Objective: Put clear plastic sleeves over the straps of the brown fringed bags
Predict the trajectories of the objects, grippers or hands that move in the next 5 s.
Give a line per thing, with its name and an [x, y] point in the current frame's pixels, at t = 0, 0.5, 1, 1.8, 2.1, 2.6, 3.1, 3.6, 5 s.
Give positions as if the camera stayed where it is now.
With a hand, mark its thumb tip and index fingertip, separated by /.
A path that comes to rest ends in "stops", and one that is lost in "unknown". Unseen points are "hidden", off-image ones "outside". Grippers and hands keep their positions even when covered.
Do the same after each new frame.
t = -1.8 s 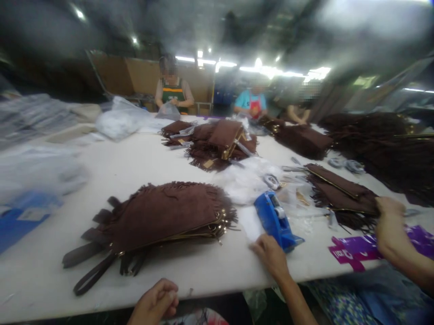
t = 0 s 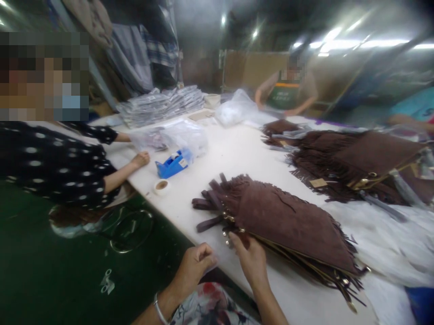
small clear plastic sleeve: [218, 258] [211, 256] [214, 257] [235, 248] [236, 246] [239, 240] [240, 239] [242, 244] [242, 243]
left hand: [218, 257]/[214, 262] [210, 252]/[209, 257] [220, 250]/[217, 256] [233, 244]/[237, 245] [234, 239]/[237, 239] [237, 234]/[239, 229] [243, 230]/[245, 233] [241, 232]/[242, 232] [240, 231]/[238, 229]
right hand: [234, 234]/[234, 235] [231, 236]/[228, 240] [233, 240]/[229, 241] [243, 249]/[239, 250] [245, 243]/[241, 244] [249, 239]/[244, 240] [249, 236]/[246, 234] [252, 238]/[246, 239] [248, 236]/[245, 233]

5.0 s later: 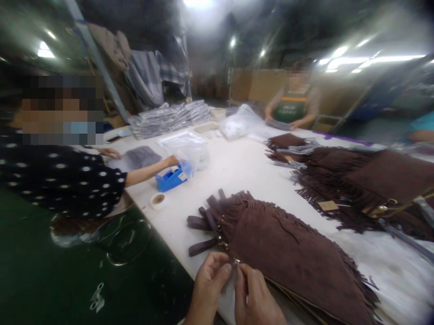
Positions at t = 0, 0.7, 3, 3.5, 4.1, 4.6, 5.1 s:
small clear plastic sleeve: [232, 280] [233, 285] hidden hidden [231, 282] [227, 276] [224, 286]
right hand: [239, 273]/[238, 267] [247, 273]/[248, 271] unknown

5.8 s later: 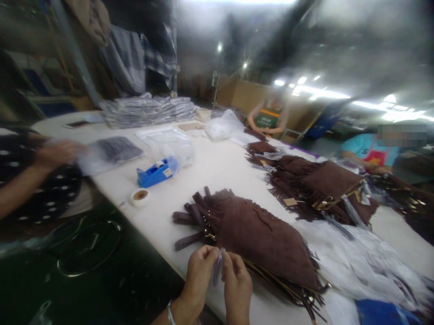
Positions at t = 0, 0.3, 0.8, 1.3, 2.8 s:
small clear plastic sleeve: [218, 268] [215, 269] [214, 272] [214, 275] [225, 276]
left hand: [221, 249]/[220, 255] [221, 248]/[217, 256] [222, 251]/[219, 256] [229, 260]/[227, 258] [232, 256]/[241, 266]
right hand: [226, 255]/[222, 260] [225, 252]/[221, 261] [226, 253]/[220, 260] [228, 252]/[225, 262] [257, 256]/[242, 266]

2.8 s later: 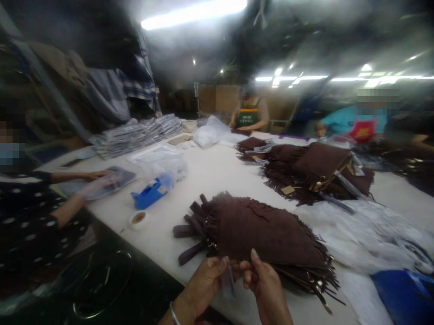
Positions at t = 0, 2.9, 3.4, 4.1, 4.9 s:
small clear plastic sleeve: [229, 279] [234, 266] stops
long clear plastic sleeve: hidden hidden hidden [350, 258] [373, 297]
brown fringed bag: [258, 232] [254, 228] [251, 227] stops
left hand: [228, 257]/[239, 265] [232, 255]/[226, 261] [227, 255]/[223, 259] stops
right hand: [253, 252]/[242, 265] [361, 262]/[346, 253] [355, 261]/[356, 266] [341, 254]/[344, 260] [382, 271]/[372, 272]

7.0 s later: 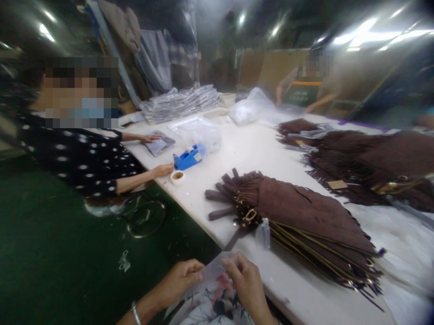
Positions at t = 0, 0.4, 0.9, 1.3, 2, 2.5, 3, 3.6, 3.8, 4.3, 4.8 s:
long clear plastic sleeve: [210, 274] [217, 257] [207, 256] [206, 259] [215, 259] [218, 257] [220, 255] [219, 243] [224, 235] [244, 223] [249, 215]
brown fringed bag: [307, 215] [304, 212] [297, 207] [297, 206] [298, 206] [299, 206] [299, 203] [298, 201] [300, 199] [304, 200] [304, 199]
left hand: [205, 275]/[206, 277] [211, 259]/[207, 265] [203, 259]/[200, 265] [202, 262]/[200, 268] [215, 259]/[218, 262] [218, 256]/[221, 251] [223, 247]/[225, 245] [223, 236]/[225, 236] [225, 228]/[229, 227] [243, 215]/[248, 211] [246, 207]/[251, 204]
right hand: [225, 259]/[230, 272] [241, 241]/[239, 241] [231, 234]/[233, 242] [230, 231]/[232, 239] [234, 233]/[235, 238] [233, 232]/[235, 239] [234, 232]/[235, 241] [252, 217]/[249, 214] [251, 215]/[247, 214] [254, 219]/[250, 217] [247, 224]/[244, 219]

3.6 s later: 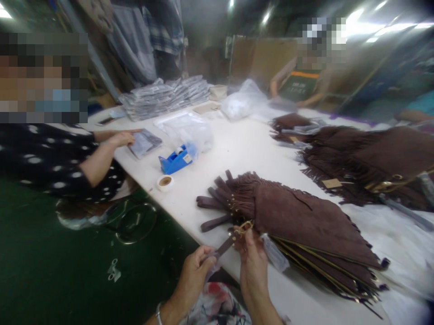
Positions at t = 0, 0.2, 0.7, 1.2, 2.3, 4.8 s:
long clear plastic sleeve: [213, 265] [218, 254] [241, 240] [247, 231] [245, 234] hidden
left hand: [217, 257]/[219, 254] [219, 246]/[223, 242] [240, 233]/[244, 225] [243, 224]/[248, 218] [243, 232]/[238, 233] unknown
right hand: [249, 233]/[245, 227] [248, 231]/[244, 228] [251, 234]/[247, 229] [244, 241]/[241, 233] [248, 241]/[245, 238] outside

